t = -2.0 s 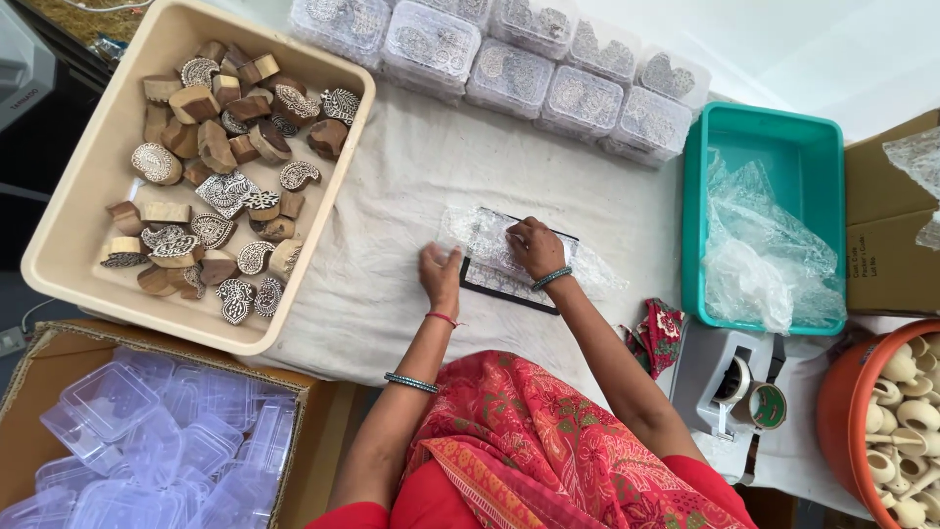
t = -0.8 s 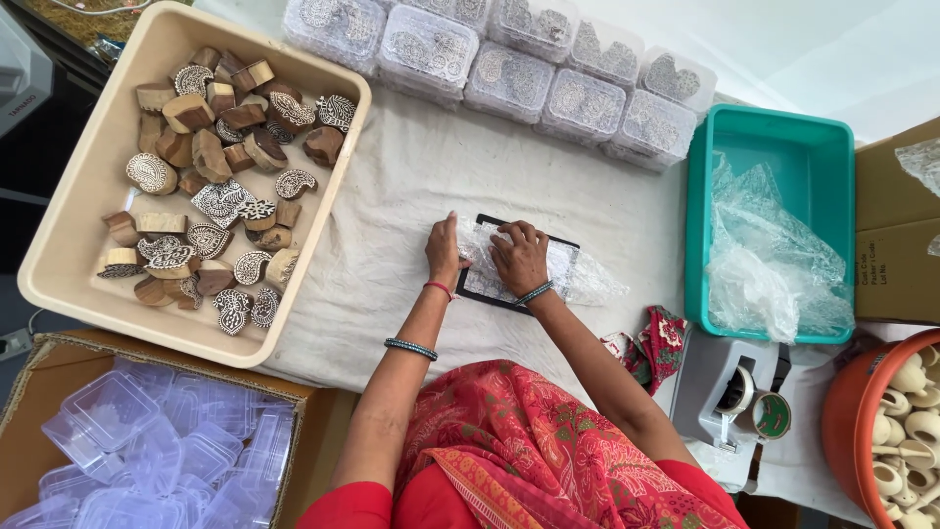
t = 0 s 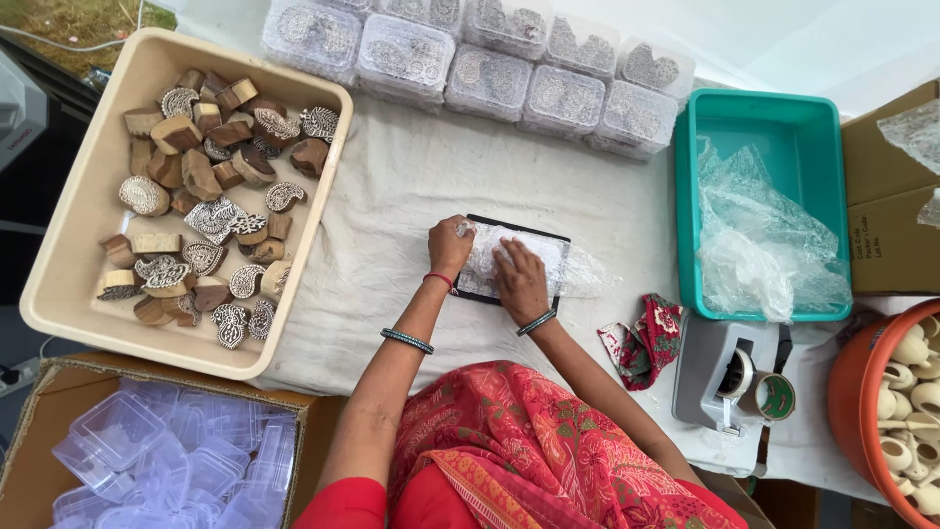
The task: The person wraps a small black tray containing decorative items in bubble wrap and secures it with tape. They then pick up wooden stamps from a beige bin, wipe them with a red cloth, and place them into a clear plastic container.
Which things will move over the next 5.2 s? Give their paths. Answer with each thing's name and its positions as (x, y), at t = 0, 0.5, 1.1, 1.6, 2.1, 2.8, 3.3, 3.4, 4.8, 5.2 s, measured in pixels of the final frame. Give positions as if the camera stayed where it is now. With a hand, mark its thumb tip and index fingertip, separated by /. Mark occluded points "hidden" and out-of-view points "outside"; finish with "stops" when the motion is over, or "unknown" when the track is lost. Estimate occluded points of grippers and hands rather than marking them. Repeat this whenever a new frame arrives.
clear plastic box in bubble wrap: (514, 260) (526, 257) (526, 256) (533, 253) stops
left hand: (474, 228)/(471, 224) (515, 229)/(504, 236) (513, 225)/(514, 231) (524, 260)/(526, 226) (521, 268)/(529, 229) (525, 251)/(534, 222) (525, 245)/(531, 220) (518, 249)/(528, 222) (511, 257)/(534, 231) (515, 258)/(535, 231)
right hand: (497, 270)/(496, 248) (499, 274)/(501, 257) (528, 243)/(534, 237) (537, 240)/(544, 236) (526, 267)/(534, 236) (523, 281)/(541, 247) (534, 263)/(542, 241) (533, 265)/(542, 241) (571, 267)/(573, 266) (574, 263)/(597, 234)

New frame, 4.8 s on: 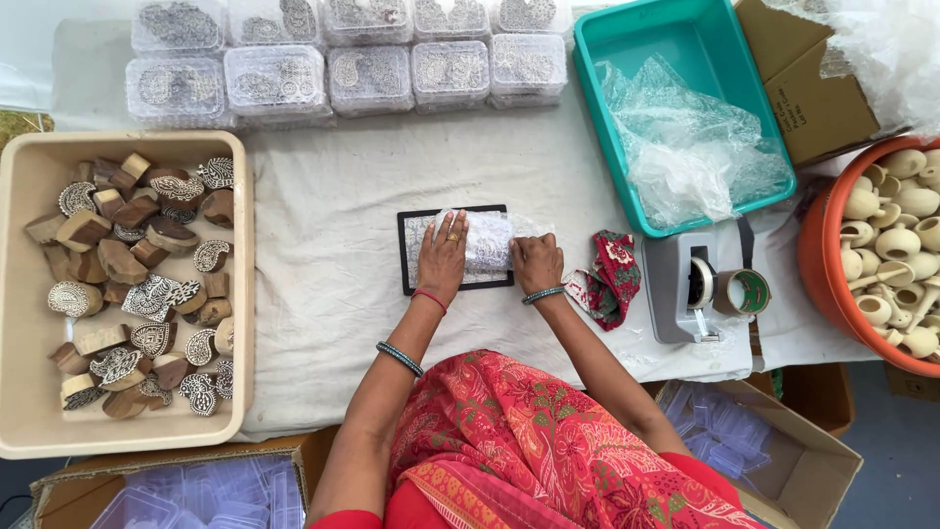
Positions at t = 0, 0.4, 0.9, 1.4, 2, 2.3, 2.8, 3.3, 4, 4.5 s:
right hand: (511, 243)/(514, 241) (514, 237)/(528, 203) (514, 245)/(516, 237) (516, 246)/(515, 233) (516, 257)/(513, 248) (514, 249)/(517, 243) (512, 250)/(540, 239) (520, 233)/(526, 227) (518, 210)/(515, 219) (502, 232)/(499, 219)

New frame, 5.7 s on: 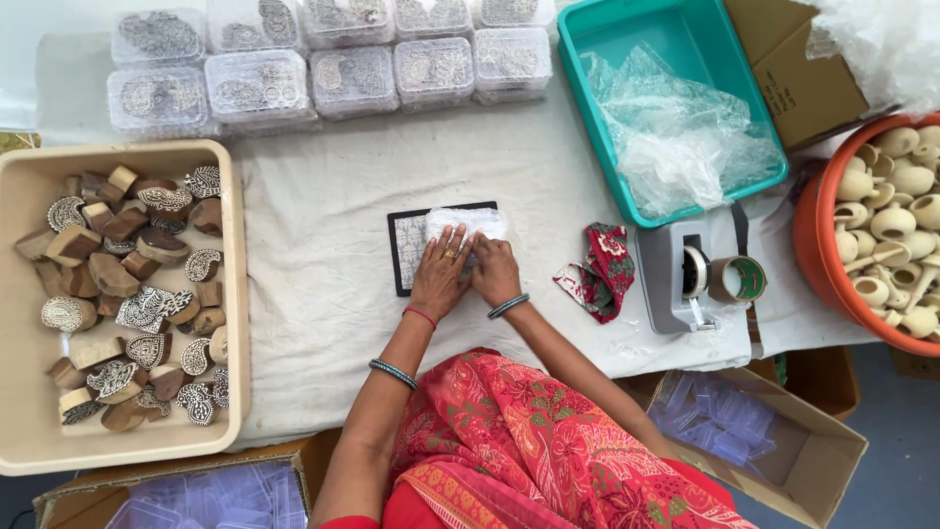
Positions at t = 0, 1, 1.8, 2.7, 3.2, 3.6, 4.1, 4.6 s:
right hand: (481, 264)/(476, 237) (478, 251)/(471, 223) (465, 226)/(459, 216) (462, 259)/(463, 224) (499, 223)/(493, 205) (491, 224)/(490, 202) (483, 227)/(488, 207) (485, 262)/(482, 235)

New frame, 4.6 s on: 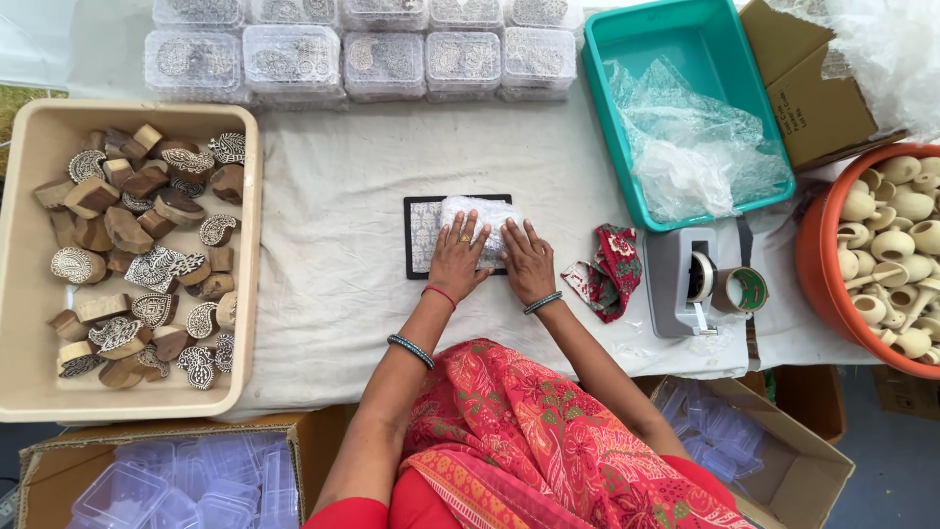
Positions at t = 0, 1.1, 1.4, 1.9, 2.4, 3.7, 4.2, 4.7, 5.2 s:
left hand: (492, 270)/(489, 224) (475, 239)/(479, 217) (477, 237)/(475, 216) (469, 232)/(475, 201) (471, 239)/(478, 207) (482, 250)/(482, 224) stops
right hand: (504, 253)/(503, 227) (496, 246)/(493, 221) (495, 246)/(492, 221) (492, 245)/(487, 218) (488, 245)/(485, 218) (568, 255)/(570, 240) (704, 304)/(702, 299) (699, 299)/(698, 303) (714, 324)/(713, 328)

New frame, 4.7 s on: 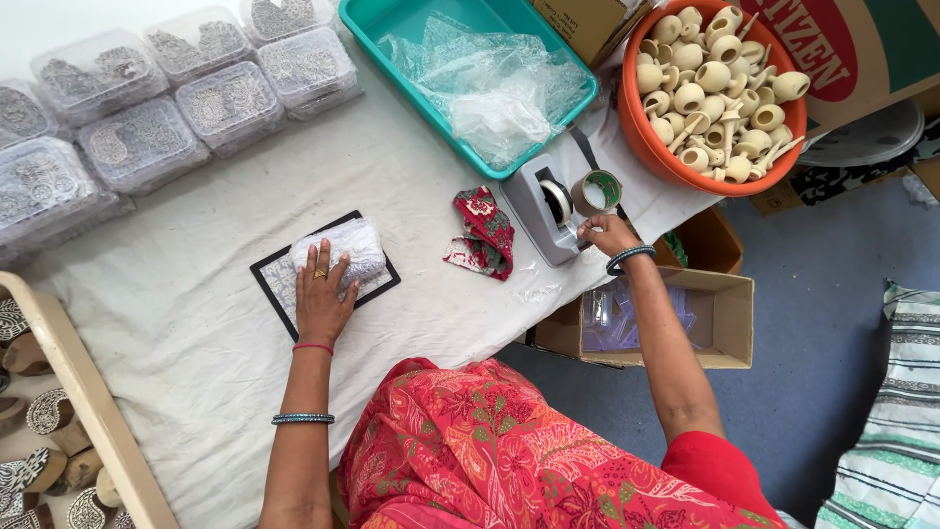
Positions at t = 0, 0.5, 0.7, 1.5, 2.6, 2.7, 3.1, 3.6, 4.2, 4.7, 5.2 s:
clear plastic box in bubble wrap: (339, 257) (338, 255) (337, 255) (342, 256) (341, 254) (341, 254) (343, 254) (341, 257) (349, 249) (333, 244) (325, 239)
strip of clear tape: (573, 229) (585, 245) (582, 245) hidden hidden hidden hidden hidden hidden hidden hidden
left hand: (358, 282)/(348, 255) (357, 282)/(348, 255) (355, 283)/(346, 255) (362, 286)/(351, 255) (363, 285)/(354, 252) (362, 286)/(353, 253) (362, 285)/(352, 249) (367, 281)/(352, 255) (299, 249)/(288, 244) (284, 257)/(292, 256) (284, 231)/(255, 213)
right hand: (577, 232)/(579, 235) (597, 249)/(599, 253) (590, 257)/(591, 259) (429, 243)/(438, 239) (351, 245)/(362, 236) (353, 247)/(366, 237) (356, 253)/(383, 228) (369, 268)/(360, 231) (384, 230)/(392, 219) (385, 252)/(366, 228) (347, 257)/(349, 197)

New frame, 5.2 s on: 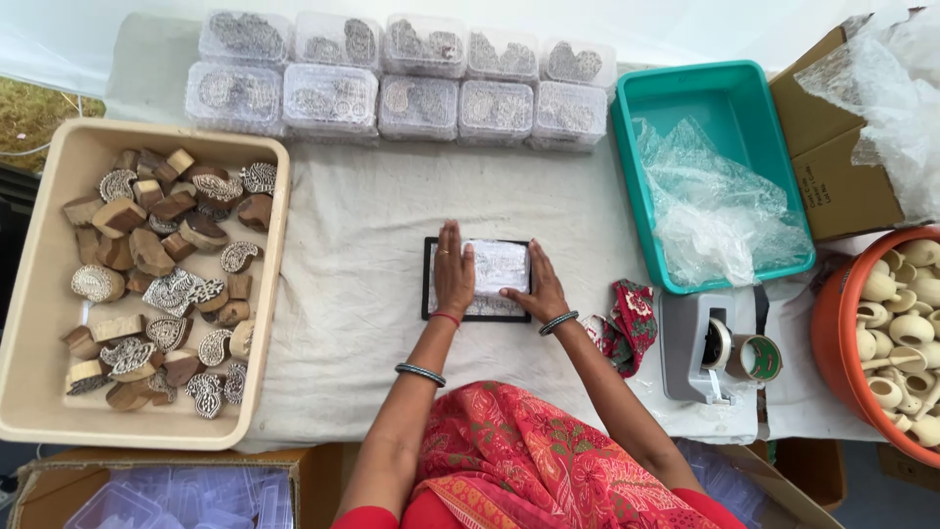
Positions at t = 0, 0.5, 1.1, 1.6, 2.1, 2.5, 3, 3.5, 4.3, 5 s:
clear plastic box in bubble wrap: (495, 267) (491, 264) (487, 274) (473, 285) (462, 226) (418, 107) (411, 103) (400, 97) (411, 118) (411, 118)
left hand: (470, 246)/(455, 220) (475, 247)/(467, 218) (440, 279)/(442, 261) (445, 285)/(429, 264) (397, 267)/(387, 252) (381, 313)/(397, 306) (392, 311)/(401, 305) (389, 311)/(397, 303) (396, 320)/(398, 311) (313, 502)/(312, 500)
right hand: (503, 290)/(532, 241) (496, 290)/(528, 238) (510, 278)/(525, 251) (501, 286)/(508, 296) (488, 230)/(489, 239) (449, 105)/(451, 116) (436, 101)/(452, 110) (404, 146)/(384, 114) (479, 340)/(473, 312) (500, 346)/(496, 326)

